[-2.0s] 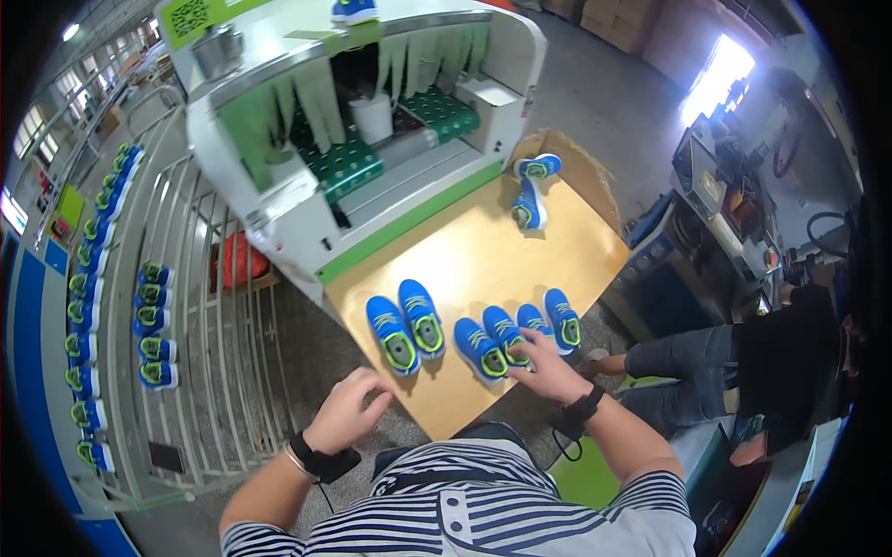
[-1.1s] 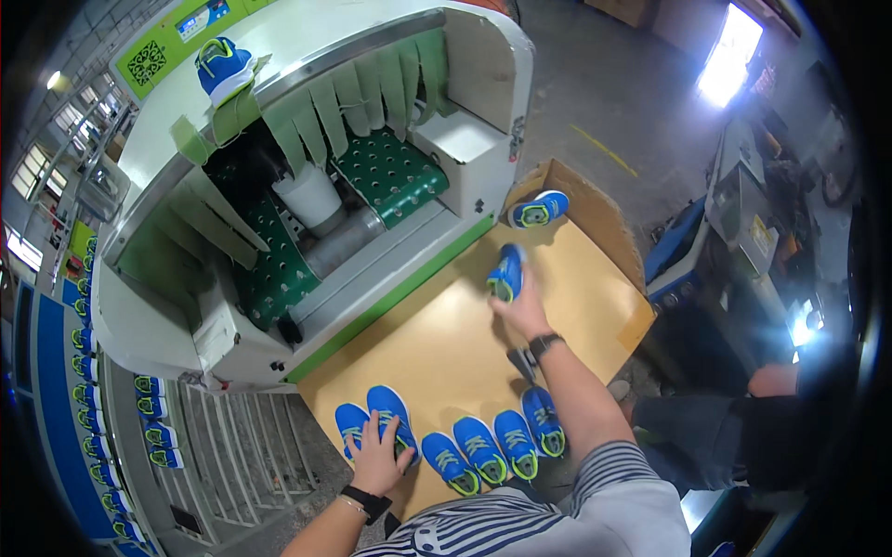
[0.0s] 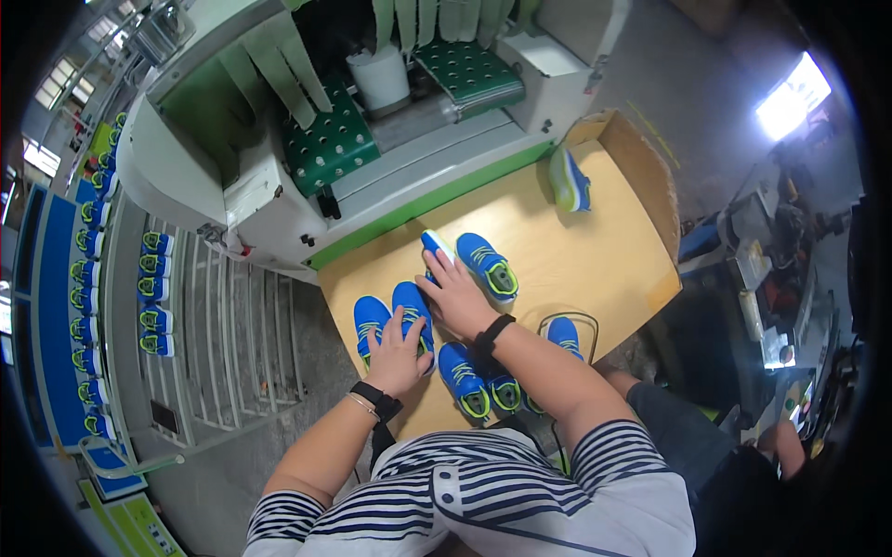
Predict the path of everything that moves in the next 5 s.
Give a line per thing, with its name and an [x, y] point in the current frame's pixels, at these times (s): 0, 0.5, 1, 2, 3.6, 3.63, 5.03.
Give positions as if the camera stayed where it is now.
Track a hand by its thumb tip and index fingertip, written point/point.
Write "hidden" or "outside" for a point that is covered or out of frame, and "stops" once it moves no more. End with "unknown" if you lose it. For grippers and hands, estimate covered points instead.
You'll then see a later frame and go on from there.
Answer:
blue sneaker with lime lining: [439, 258] [445, 292] stops
blue sneaker with lime lining: [571, 181] [571, 181] [532, 189] [609, 297] [511, 284] stops
blue sneaker with lime lining: hidden hidden hidden hidden [570, 215] [569, 216] [543, 270]
left hand: [429, 358]/[421, 318] [429, 358]/[420, 319] [427, 362]/[420, 323] [427, 349]/[418, 312] [431, 352]/[422, 317] [432, 352]/[423, 317] [433, 345]/[398, 321]
right hand: [434, 300]/[419, 276] [466, 289]/[464, 273] [539, 221]/[564, 196] [605, 304]/[632, 270] [570, 250]/[592, 212] [567, 247]/[589, 214] [545, 343]/[546, 340]

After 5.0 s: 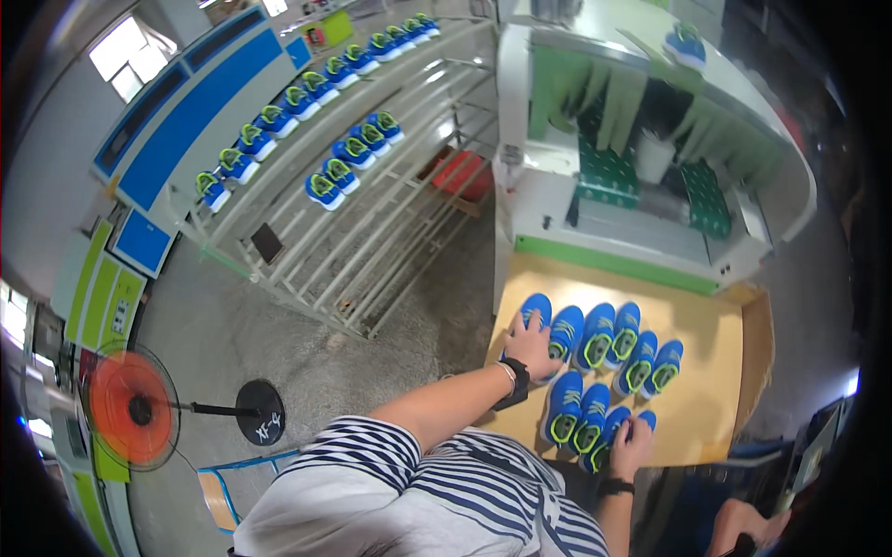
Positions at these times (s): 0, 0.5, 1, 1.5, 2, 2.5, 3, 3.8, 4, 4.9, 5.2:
pair of blue sneakers: [548, 331] [549, 330] [526, 340] [523, 325] [537, 336] [539, 348] [543, 353] [553, 325] [555, 323] [561, 319] [552, 330]
left hand: [558, 367]/[545, 332] [567, 363]/[549, 329] [536, 368]/[524, 334] [525, 346]/[524, 303] [523, 368]/[541, 312] [529, 390]/[560, 339] [528, 399]/[560, 353] [552, 365]/[567, 326] [554, 362]/[567, 323] [558, 341]/[563, 310] [547, 351]/[558, 306]
right hand: [627, 424]/[629, 423] [629, 423]/[630, 423] [618, 423]/[622, 423] [589, 462]/[593, 460] [411, 545]/[409, 544] [326, 516]/[327, 515] [274, 468]/[272, 462] stops

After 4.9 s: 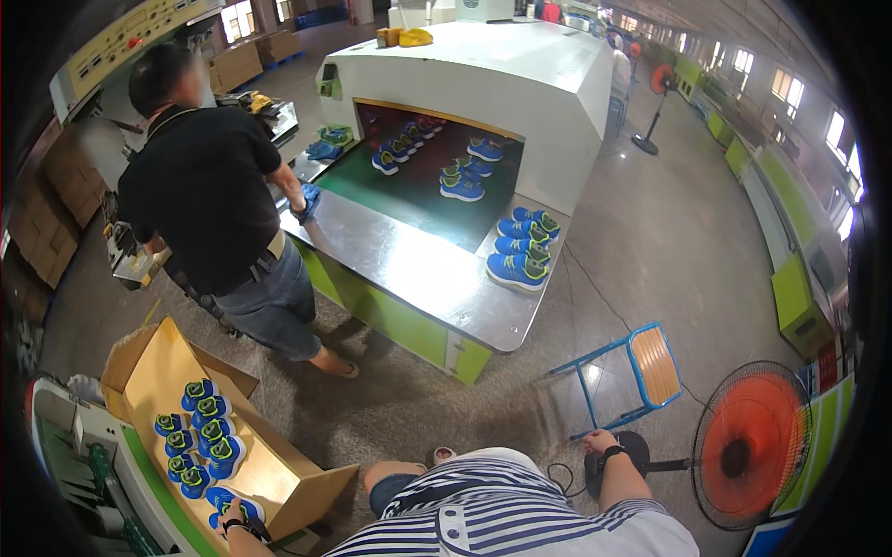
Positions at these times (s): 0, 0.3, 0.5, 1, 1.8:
pair of blue sneakers: [233, 508] [235, 508] [235, 508] [237, 512] outside
left hand: [237, 497]/[230, 512] [240, 499]/[224, 518] [241, 499]/[223, 519] [246, 508]/[224, 523] outside
right hand: [582, 441]/[583, 440] [581, 437]/[582, 437] [579, 434]/[581, 434] [579, 430]/[580, 430] [504, 382]/[505, 382]

